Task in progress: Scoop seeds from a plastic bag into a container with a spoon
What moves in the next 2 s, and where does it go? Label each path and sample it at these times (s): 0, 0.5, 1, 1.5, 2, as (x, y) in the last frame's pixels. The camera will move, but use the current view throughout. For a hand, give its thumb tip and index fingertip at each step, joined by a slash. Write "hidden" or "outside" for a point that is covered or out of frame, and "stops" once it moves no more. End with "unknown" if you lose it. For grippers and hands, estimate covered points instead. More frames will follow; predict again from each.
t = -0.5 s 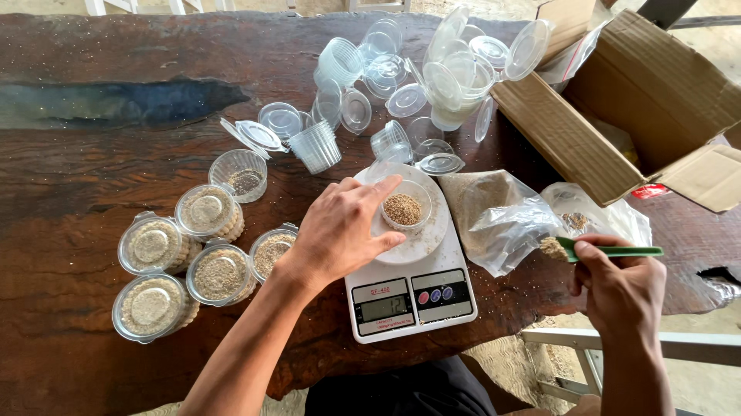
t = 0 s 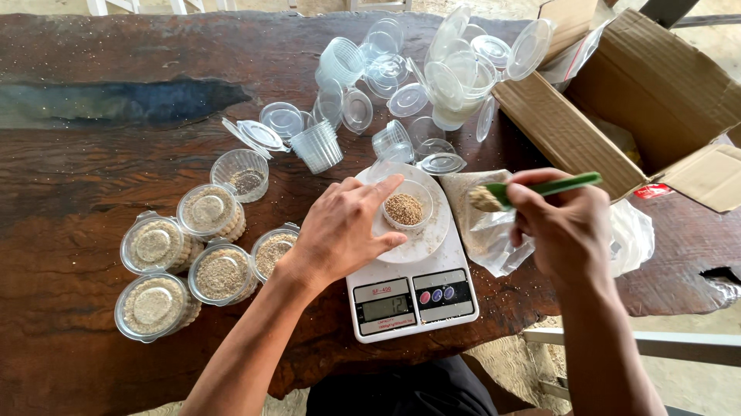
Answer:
green plastic spoon: (536, 188) (445, 193) (601, 224) (571, 255) (523, 231)
left hand: (405, 242)/(399, 176) (403, 240)/(399, 176) (401, 250)/(397, 172) (373, 214)/(367, 189) (383, 181)/(375, 162)
right hand: (511, 187)/(506, 190) (435, 185)/(432, 181) (575, 207)/(575, 203) (548, 244)/(551, 239) (518, 220)/(516, 228)

